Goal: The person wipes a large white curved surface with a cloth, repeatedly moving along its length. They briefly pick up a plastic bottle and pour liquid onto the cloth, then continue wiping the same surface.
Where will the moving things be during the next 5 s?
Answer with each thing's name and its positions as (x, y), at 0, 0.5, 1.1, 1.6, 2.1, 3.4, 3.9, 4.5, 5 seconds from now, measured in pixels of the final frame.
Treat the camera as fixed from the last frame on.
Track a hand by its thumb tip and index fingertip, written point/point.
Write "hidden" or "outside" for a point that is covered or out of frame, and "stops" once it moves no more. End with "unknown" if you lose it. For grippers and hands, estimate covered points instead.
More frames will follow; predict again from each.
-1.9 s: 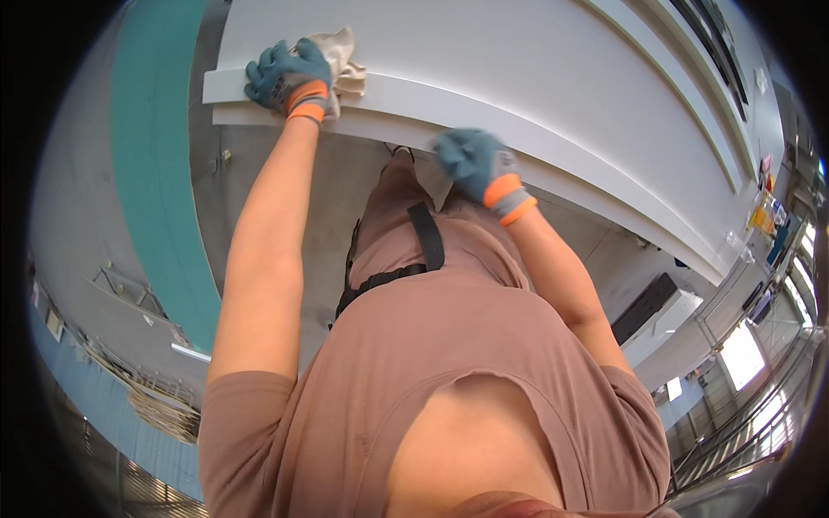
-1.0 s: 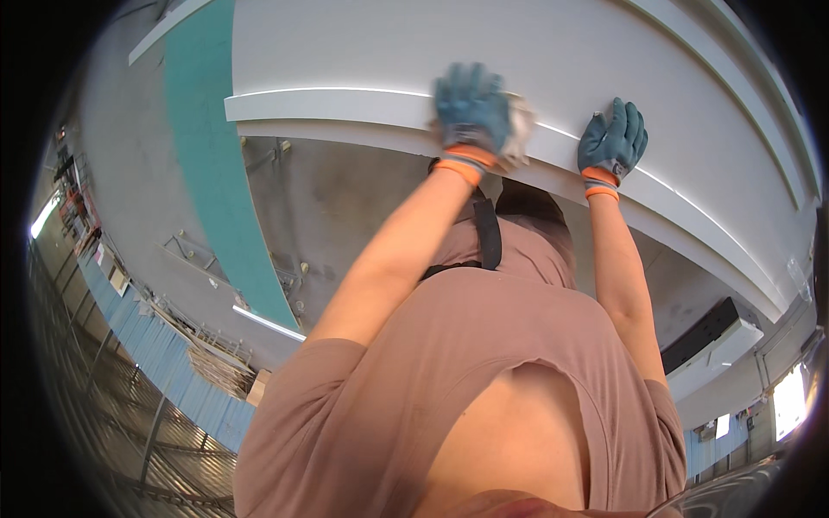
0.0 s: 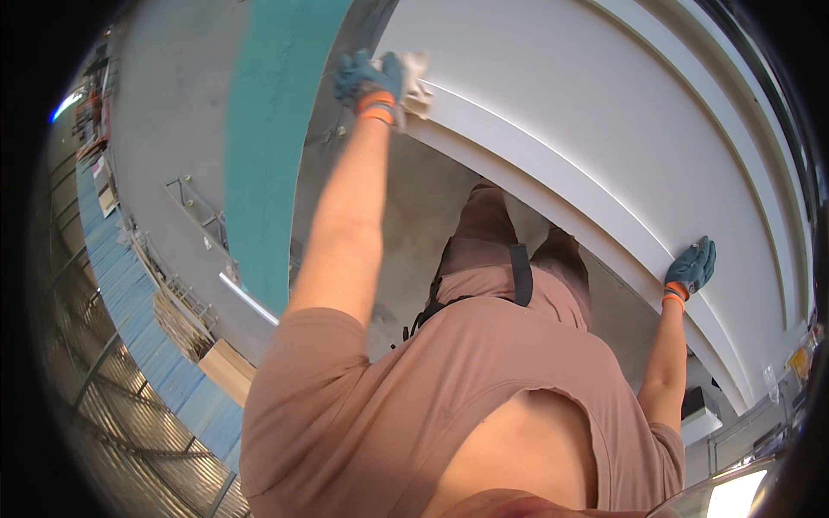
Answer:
off-white cloth rag: (409, 85) (388, 74) (450, 111) (398, 67) (353, 92) (406, 76) (397, 85) (398, 67) (316, 50)
long narrow white board: (615, 227) (584, 193) (582, 186) (574, 183) (576, 185) (572, 184) (573, 183) (575, 183) (580, 185)
left hand: (400, 57)/(375, 53) (371, 45)/(366, 53) (431, 81)/(431, 72) (371, 42)/(362, 48) (328, 58)/(329, 63) (397, 39)/(386, 45) (379, 50)/(374, 60) (391, 26)/(380, 28) (330, 56)/(332, 43)
right hand: (697, 244)/(707, 236) (615, 169)/(637, 157) stops

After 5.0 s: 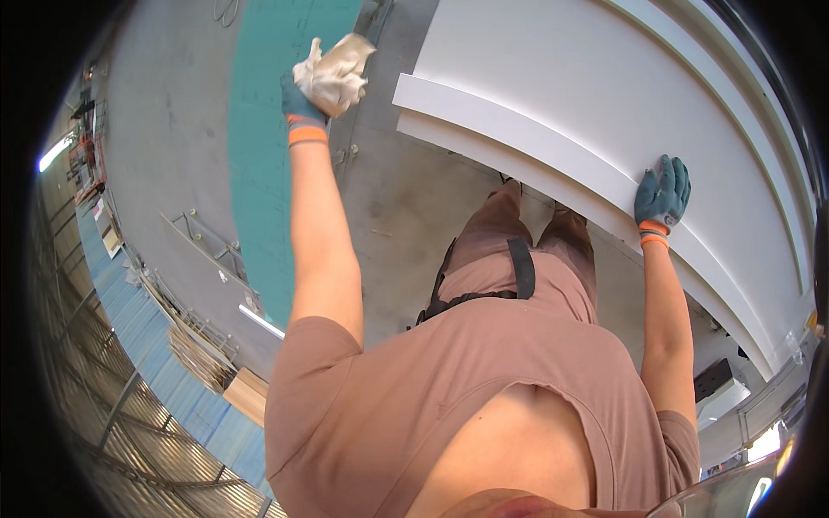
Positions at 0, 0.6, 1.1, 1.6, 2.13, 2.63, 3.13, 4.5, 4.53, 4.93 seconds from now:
off-white cloth rag: (333, 74) (539, 137) (368, 139) (490, 134) (384, 144) (366, 133) (361, 158) (350, 148) (352, 147) (334, 125)
long narrow white board: (617, 189) (615, 187) (623, 188) (622, 190) (661, 222) (657, 221) (644, 230) (652, 240) (652, 242) (647, 213)
left hand: (350, 80)/(349, 65) (530, 81)/(510, 75) (362, 114)/(353, 116) (477, 127)/(465, 126) (377, 106)/(362, 71) (376, 109)/(391, 70) (367, 130)/(375, 91) (372, 142)/(372, 121) (374, 141)/(374, 121) (367, 101)/(359, 88)
right hand: (651, 168)/(663, 154) (654, 171)/(665, 157) (649, 166)/(662, 155) (651, 167)/(661, 156) (637, 173)/(655, 160) (622, 215)/(651, 190) (611, 233)/(635, 203) (610, 228)/(623, 214) (610, 228)/(623, 215) (623, 210)/(635, 193)

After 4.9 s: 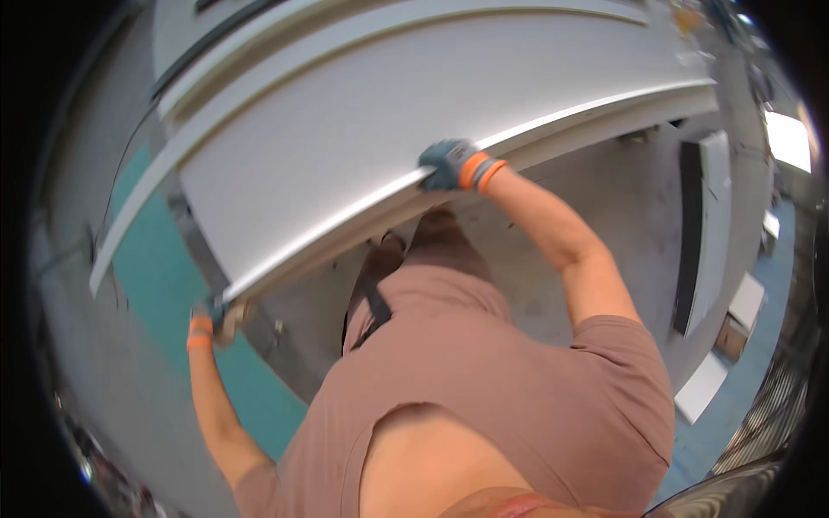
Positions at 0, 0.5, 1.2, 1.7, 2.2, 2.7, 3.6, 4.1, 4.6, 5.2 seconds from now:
off-white cloth rag: (233, 321) (263, 273) (407, 192) (260, 259) (247, 303) (346, 216) (306, 228) (326, 231) (319, 239) (305, 248)
long narrow white board: (460, 161) (473, 156) (462, 162) (451, 164) (467, 161) (453, 164) (389, 193) (385, 200) (393, 200) (402, 195)
left hand: (236, 290)/(228, 285) (251, 247)/(244, 237) (379, 176)/(369, 183) (219, 265)/(226, 278) (229, 304)/(223, 294) (315, 202)/(304, 210) (233, 263)/(248, 268) (235, 260)/(247, 267) (234, 260)/(248, 265) (239, 254)/(251, 259)
right hand: (431, 185)/(430, 163) (455, 136)/(458, 118) (470, 125)/(468, 109) (474, 122)/(472, 107) (474, 122)/(474, 107) (474, 120)/(472, 106) (321, 252)/(298, 254) (334, 251)/(312, 257) (328, 255)/(306, 261) (312, 262)/(292, 267)

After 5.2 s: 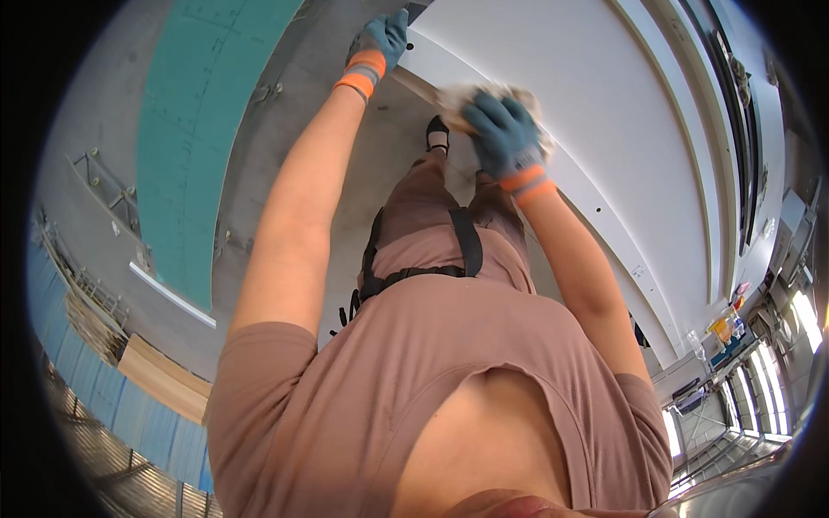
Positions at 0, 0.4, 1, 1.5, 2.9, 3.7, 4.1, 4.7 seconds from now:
off-white cloth rag: (490, 114) (447, 32) (548, 144) (574, 159) (566, 184) (618, 231) (631, 251) (623, 237)
left hand: (408, 13)/(395, 28) (395, 15)/(392, 30) (391, 16)/(382, 37) (392, 12)/(389, 36) (376, 2)/(362, 22) (550, 97)/(548, 77) (537, 86)/(533, 67) (531, 82)/(523, 59)
right hand: (479, 129)/(468, 109) (409, 53)/(397, 38) (545, 164)/(545, 149) (477, 102)/(486, 108) (545, 185)/(569, 165) (604, 228)/(626, 226) (622, 246)/(643, 249) (605, 229)/(627, 224)

